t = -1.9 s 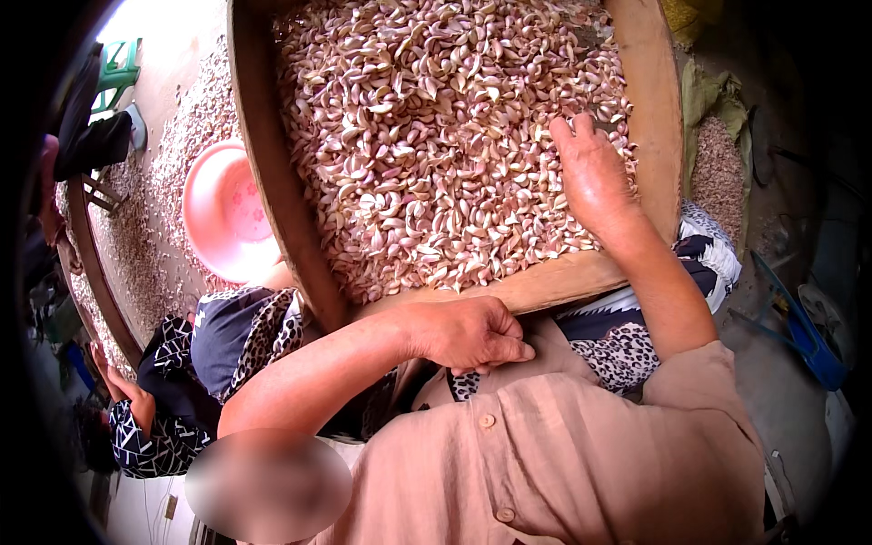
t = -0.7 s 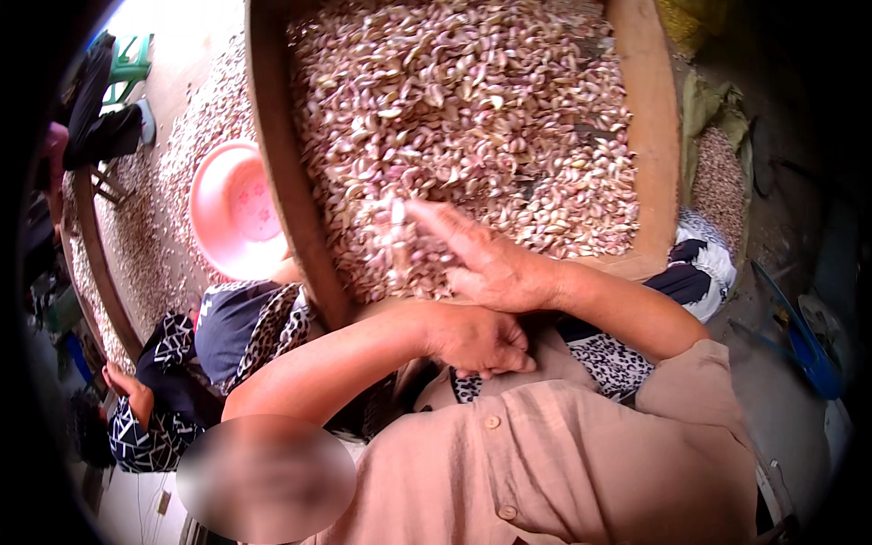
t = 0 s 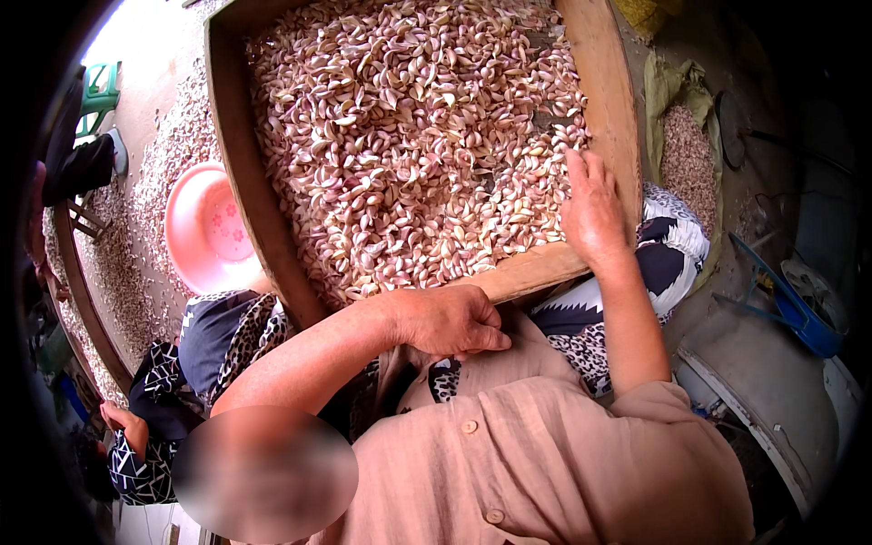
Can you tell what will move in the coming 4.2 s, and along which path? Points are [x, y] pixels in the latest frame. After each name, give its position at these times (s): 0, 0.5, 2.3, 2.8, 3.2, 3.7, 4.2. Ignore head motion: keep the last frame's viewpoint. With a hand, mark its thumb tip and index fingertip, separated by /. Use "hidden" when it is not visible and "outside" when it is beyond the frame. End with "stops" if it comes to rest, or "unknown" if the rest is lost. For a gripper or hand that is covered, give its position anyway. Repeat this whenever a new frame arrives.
pile of garlic cloves: [416, 144] [417, 148] [419, 146] [442, 121] [421, 119] [432, 120] [418, 114]
left hand: [516, 343]/[471, 353] [514, 353]/[469, 361] [506, 323]/[475, 340] [471, 221]/[482, 258] [493, 245]/[472, 285] [501, 326]/[466, 348] [506, 286]/[469, 315]
right hand: [574, 196]/[574, 150] [587, 198]/[585, 159] [513, 235]/[510, 229] [496, 269]/[486, 257] [559, 197]/[562, 173] [503, 233]/[484, 205] [573, 133]/[576, 130]

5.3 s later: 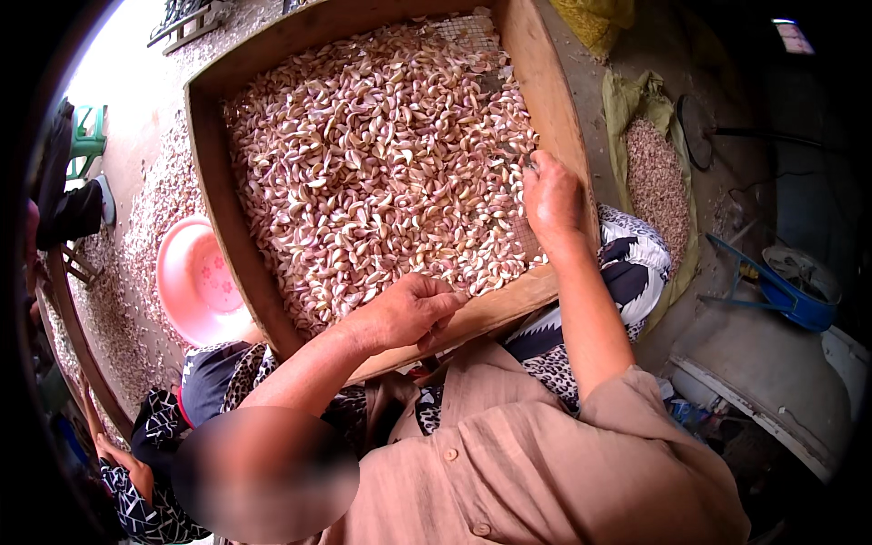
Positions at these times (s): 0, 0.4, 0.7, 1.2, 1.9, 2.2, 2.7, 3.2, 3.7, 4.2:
pile of garlic cloves: [381, 170] [384, 174] [383, 183] [391, 189] [386, 201] [389, 202] [386, 195] stops
left hand: [465, 295]/[442, 326] [463, 293]/[443, 324] [440, 258]/[439, 293] [471, 316]/[456, 347] [473, 379]/[440, 399] [471, 374]/[439, 394] [470, 368]/[437, 386] [470, 364]/[436, 384] [471, 362]/[439, 382] [470, 334]/[449, 360]
right hand: [535, 169]/[536, 165] [527, 157]/[529, 157] [487, 212]/[487, 208] [489, 256]/[479, 249] [527, 261]/[515, 258] [507, 272]/[480, 270] [523, 272]/[509, 265] [489, 278]/[484, 269] [478, 277]/[464, 267] [485, 277]/[477, 265]

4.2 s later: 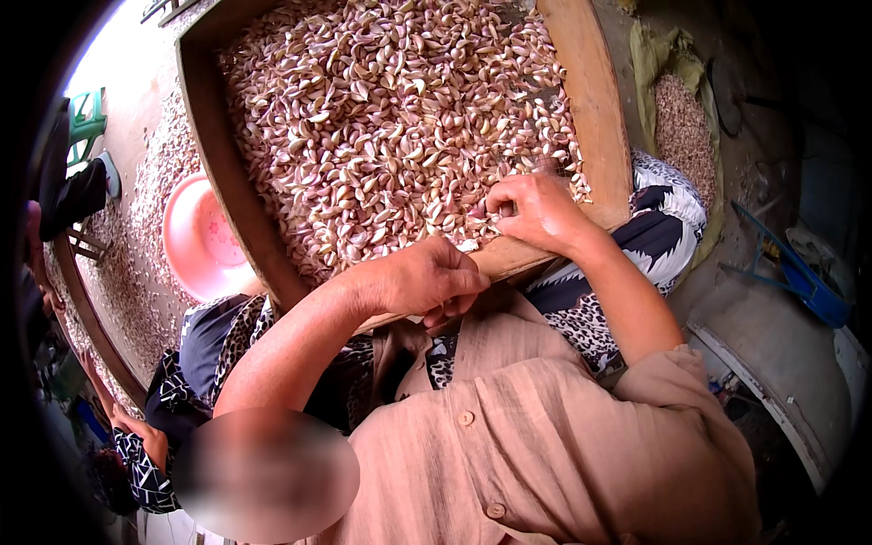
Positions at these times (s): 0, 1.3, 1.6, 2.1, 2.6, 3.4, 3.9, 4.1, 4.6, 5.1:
pile of garlic cloves: [398, 129] [390, 126] [399, 121] [395, 126] [397, 126] [398, 125] [400, 109] stops
left hand: [487, 281]/[464, 308] [489, 284]/[457, 314] [490, 289]/[458, 314] [489, 294]/[451, 319] [486, 291]/[447, 314] [484, 287]/[452, 307] [486, 278]/[443, 303] [484, 276]/[441, 301] [482, 275]/[442, 300] [480, 267]/[445, 291]
right hand: [506, 220]/[496, 206] [553, 167]/[529, 130] [577, 161]/[565, 130] [527, 143]/[493, 107] [582, 183]/[559, 170] [554, 203]/[552, 201] [543, 180]/[539, 173] [561, 151]/[548, 124] [554, 206]/[532, 196] [501, 76]/[464, 48]

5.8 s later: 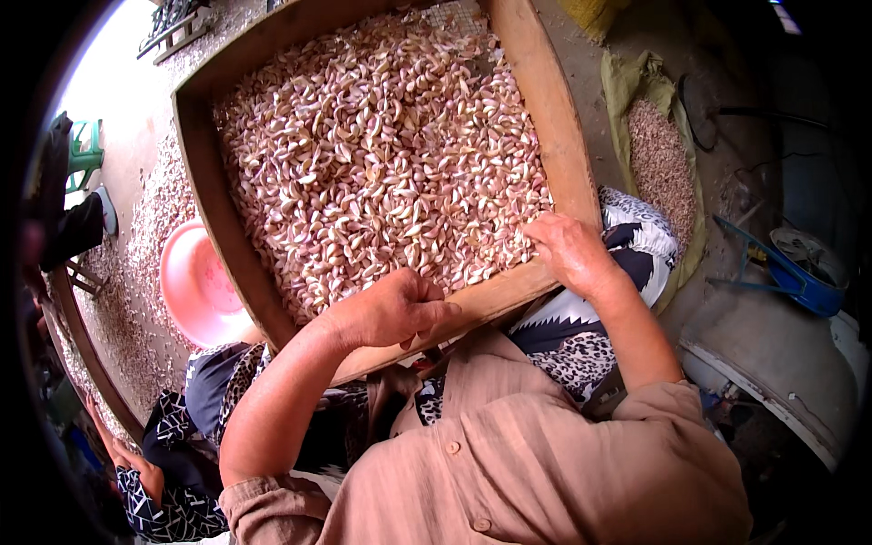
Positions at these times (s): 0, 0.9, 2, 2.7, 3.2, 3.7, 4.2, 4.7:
left hand: [459, 311]/[435, 332] [458, 305]/[433, 327] [455, 303]/[438, 324] [453, 302]/[436, 323] [452, 300]/[434, 322] [456, 301]/[440, 319] [461, 289]/[435, 314] [454, 293]/[445, 307]
right hand: [545, 246]/[535, 237] [493, 228]/[469, 222] [511, 168]/[496, 163] [516, 174]/[503, 168] [498, 163]/[488, 151] [499, 162]/[490, 153] [408, 106]/[407, 70] [514, 228]/[508, 208]

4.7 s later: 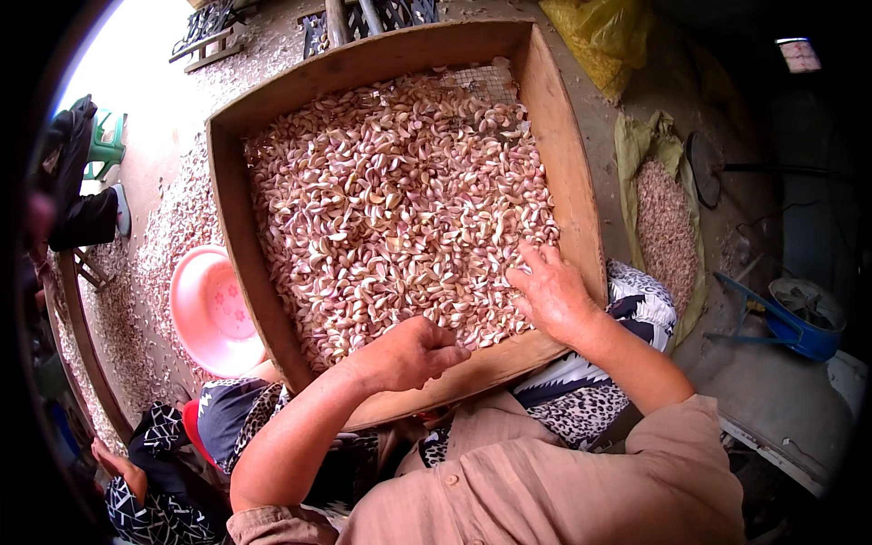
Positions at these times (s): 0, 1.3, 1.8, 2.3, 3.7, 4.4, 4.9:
left hand: [466, 356]/[456, 366] [464, 348]/[449, 362] [463, 347]/[451, 359] [464, 343]/[441, 363] [435, 291]/[438, 327] [461, 318]/[436, 354] [464, 330]/[437, 362]
right hand: [524, 294]/[520, 276] [498, 188]/[486, 176] [489, 192]/[483, 181] [495, 186]/[495, 186] [471, 258]/[465, 254] [477, 224]/[448, 212] [551, 187]/[527, 178]

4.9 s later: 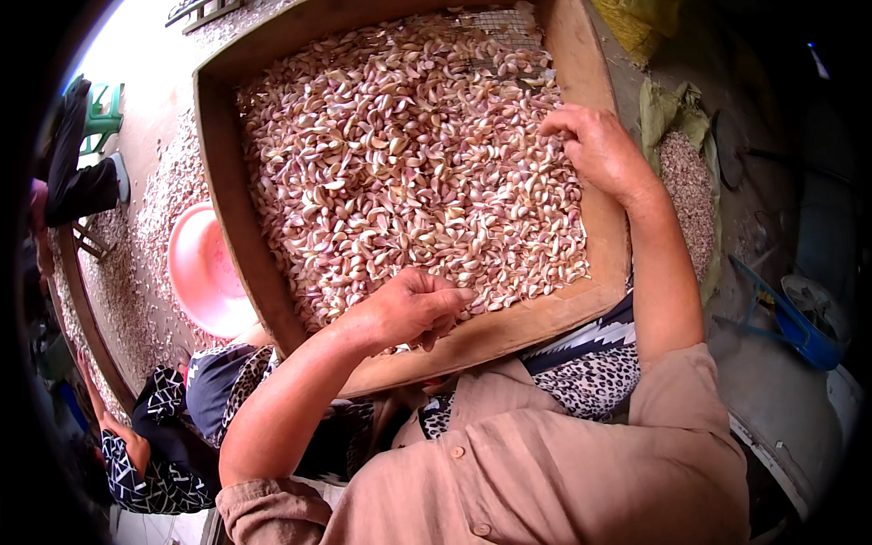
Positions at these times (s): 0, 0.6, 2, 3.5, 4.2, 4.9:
handful of garlic scraps: hidden [433, 326] [427, 303] [419, 302] [425, 310] [428, 279]
left hand: [471, 293]/[439, 328] [467, 290]/[434, 324] [447, 256]/[444, 295] [451, 254]/[424, 294] [457, 268]/[440, 305] [428, 242]/[448, 269]
right hand: [575, 141]/[548, 130] [535, 181]/[514, 174] [530, 170]/[510, 161] [559, 155]/[543, 143] [532, 207]/[524, 203] [455, 264]/[447, 247]

